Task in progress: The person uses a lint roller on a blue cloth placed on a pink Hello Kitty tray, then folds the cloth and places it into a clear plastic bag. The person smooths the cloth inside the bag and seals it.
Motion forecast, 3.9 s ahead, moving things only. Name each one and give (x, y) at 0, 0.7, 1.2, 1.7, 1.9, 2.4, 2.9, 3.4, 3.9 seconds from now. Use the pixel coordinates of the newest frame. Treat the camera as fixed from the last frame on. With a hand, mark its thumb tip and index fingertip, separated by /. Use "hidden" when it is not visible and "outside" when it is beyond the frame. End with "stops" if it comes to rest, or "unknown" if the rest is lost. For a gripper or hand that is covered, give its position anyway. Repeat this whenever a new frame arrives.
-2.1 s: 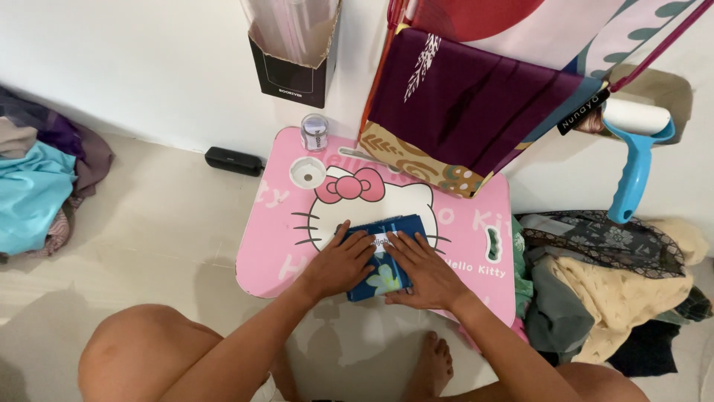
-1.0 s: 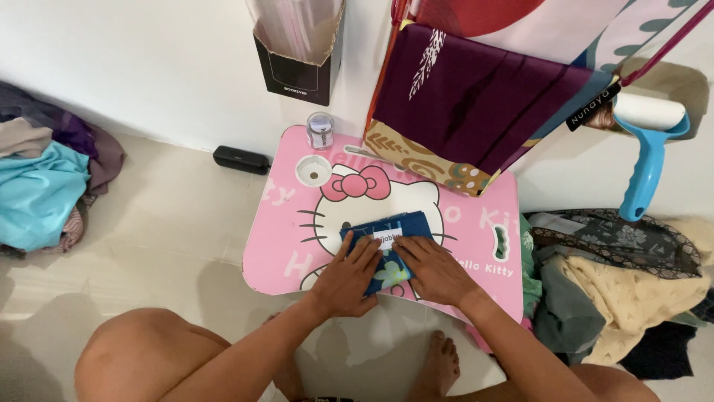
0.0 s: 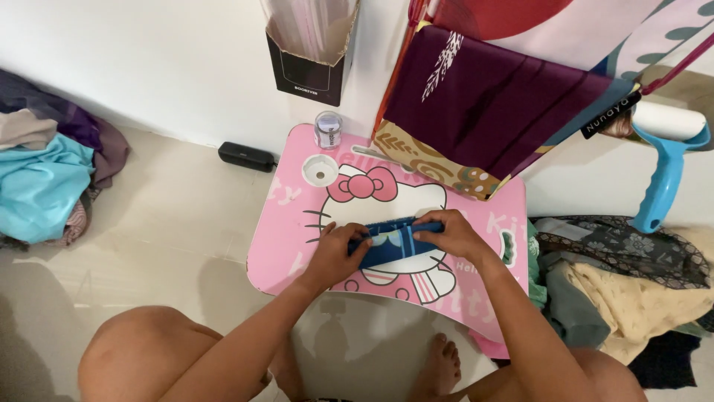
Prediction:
blue patterned cloth: (394, 241) (396, 240) (393, 239) (389, 247) (387, 252) (379, 268) (375, 284) (390, 278) (462, 247)
left hand: (369, 244)/(366, 232) (369, 254)/(363, 224) (364, 243)/(355, 225) (357, 239)/(343, 214) (356, 238)/(343, 214) (379, 300)/(361, 289) (380, 290)/(381, 284) (393, 280)/(388, 282) (380, 162)/(381, 137)
right hand: (414, 236)/(413, 225) (417, 231)/(418, 229) (416, 225)/(423, 223) (411, 246)/(416, 241) (413, 256)/(419, 251) (397, 279)/(401, 271) (383, 299)/(390, 247) (394, 290)/(388, 241) (459, 249)/(468, 204)

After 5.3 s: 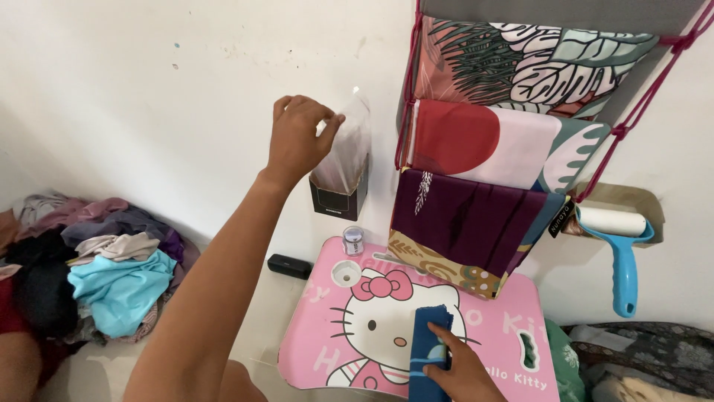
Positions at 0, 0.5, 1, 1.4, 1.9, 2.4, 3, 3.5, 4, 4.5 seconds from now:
blue patterned cloth: (430, 355) (434, 360) (470, 347) (440, 358) (425, 371) (424, 371) (427, 370) (391, 378) (402, 348) (414, 357)
clear plastic bag: (345, 142) (348, 175) (372, 300) (381, 324) (376, 325) stops
left hand: (340, 117)/(332, 125) (353, 141)/(350, 153) (387, 334)/(387, 334) (390, 372)/(394, 370) (381, 377)/(376, 343) (370, 348)/(365, 336) (395, 358)/(400, 346) (404, 353)/(408, 392) (404, 337)/(410, 338) (418, 342)/(420, 349)
right hand: (426, 365)/(428, 322) (431, 358)/(434, 319) (471, 348)/(479, 310) (442, 370)/(439, 322) (425, 384)/(413, 343) (426, 385)/(413, 345) (429, 382)/(414, 345) (408, 388)/(404, 395) (434, 361)/(434, 348) (412, 363)/(416, 321)

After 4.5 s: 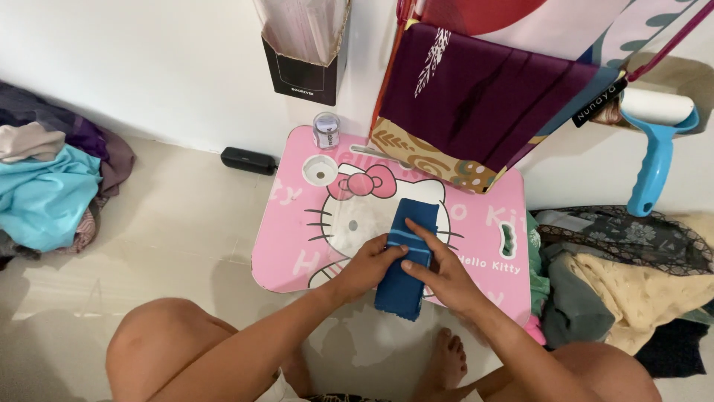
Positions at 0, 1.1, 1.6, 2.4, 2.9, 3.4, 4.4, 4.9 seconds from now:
blue patterned cloth: (407, 258) (416, 271) (414, 271) (438, 256) (423, 290) (417, 296) (412, 303) (413, 302)
clear plastic bag: (360, 226) (367, 221) (353, 227) (360, 227) (370, 229) (380, 226) (394, 224) (401, 228)
left hand: (413, 244)/(413, 249) (353, 218)/(346, 215) (324, 229)/(299, 244) (344, 209)/(341, 219) (357, 220)/(365, 223) (376, 229)/(382, 231) (389, 238)/(397, 232) (399, 243)/(404, 245)
right hand: (406, 265)/(409, 220) (418, 280)/(397, 251) (414, 281)/(394, 249) (439, 271)/(421, 224) (422, 293)/(407, 255) (414, 301)/(400, 260) (410, 307)/(393, 269) (411, 305)/(393, 269)

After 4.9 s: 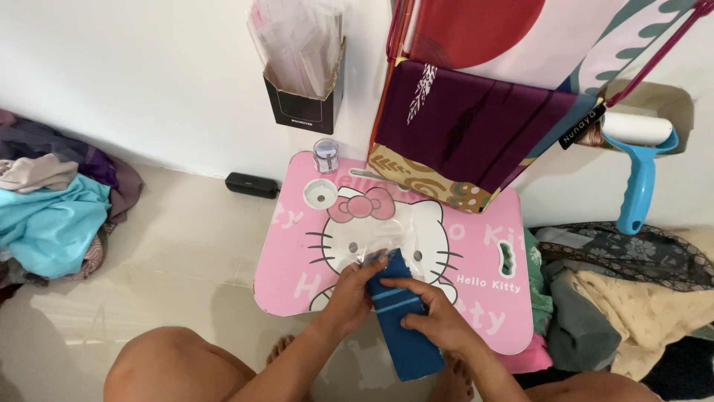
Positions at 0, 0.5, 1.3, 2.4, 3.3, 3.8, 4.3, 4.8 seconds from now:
blue patterned cloth: (403, 314) (405, 315) (396, 282) (383, 276) (388, 277) (387, 277) (387, 257) (382, 262)
clear plastic bag: (387, 241) (392, 243) (391, 247) (387, 258) (390, 262) (389, 261) (388, 251) (386, 260)
left hand: (387, 256)/(392, 258) (392, 263)/(392, 261) (382, 265)/(392, 254) (345, 238)/(375, 242) (379, 252)/(381, 248) (367, 241)/(368, 239) (376, 246)/(372, 230) (366, 240)/(376, 235)
right hand: (401, 317)/(383, 282) (402, 318)/(384, 281) (412, 295)/(438, 240) (400, 307)/(415, 252) (399, 298)/(451, 235) (397, 298)/(439, 234) (408, 297)/(454, 242) (402, 297)/(437, 254)

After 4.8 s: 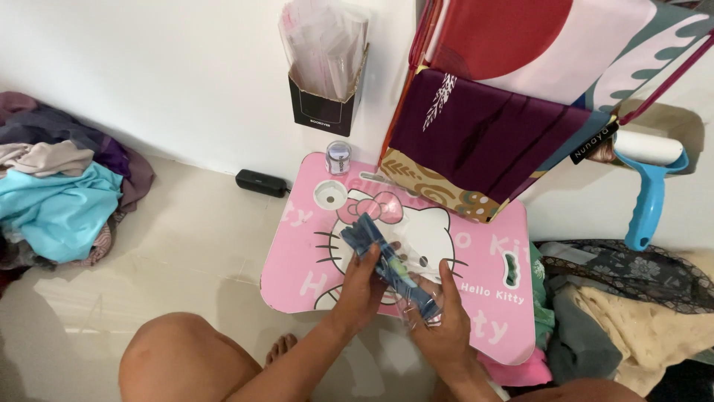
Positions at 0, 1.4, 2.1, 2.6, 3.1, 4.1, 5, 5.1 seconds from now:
blue patterned cloth: (390, 267) (378, 260) (370, 255) (371, 256) (381, 262) (381, 261) (396, 266) (392, 262)
clear plastic bag: (395, 266) (379, 262) (377, 263) (377, 261) (389, 265) (388, 265) (397, 269) (395, 267)
left hand: (377, 244)/(386, 240) (332, 243)/(374, 235) (323, 229)/(367, 224) (324, 229)/(370, 226) (331, 233)/(379, 233) (334, 232)/(377, 231) (344, 235)/(398, 242) (342, 232)/(398, 240)
right hand: (409, 303)/(446, 263) (400, 303)/(437, 258) (407, 332)/(407, 336) (409, 306)/(393, 280) (404, 312)/(379, 275) (400, 319)/(388, 280) (390, 331)/(375, 282) (398, 326)/(380, 280)

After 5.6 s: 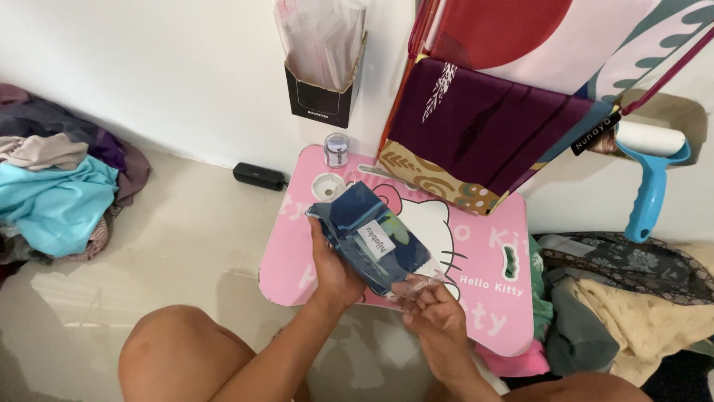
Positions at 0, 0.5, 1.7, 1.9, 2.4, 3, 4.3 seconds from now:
blue patterned cloth: (369, 237) (365, 234) (387, 252) (391, 254) (402, 259) (397, 266) (405, 255)
clear plastic bag: (377, 245) (375, 245) (396, 268) (398, 269) (406, 277) (403, 282) (410, 264)
left hand: (311, 219)/(364, 205) (305, 213)/(349, 199) (338, 217)/(397, 224) (340, 218)/(402, 225) (354, 227)/(405, 230) (364, 234)/(418, 242) (458, 290)/(424, 235)
right hand: (404, 314)/(409, 280) (417, 303)/(413, 298) (392, 306)/(393, 262) (391, 304)/(390, 258) (388, 300)/(385, 260) (377, 305)/(382, 260) (390, 319)/(397, 265)

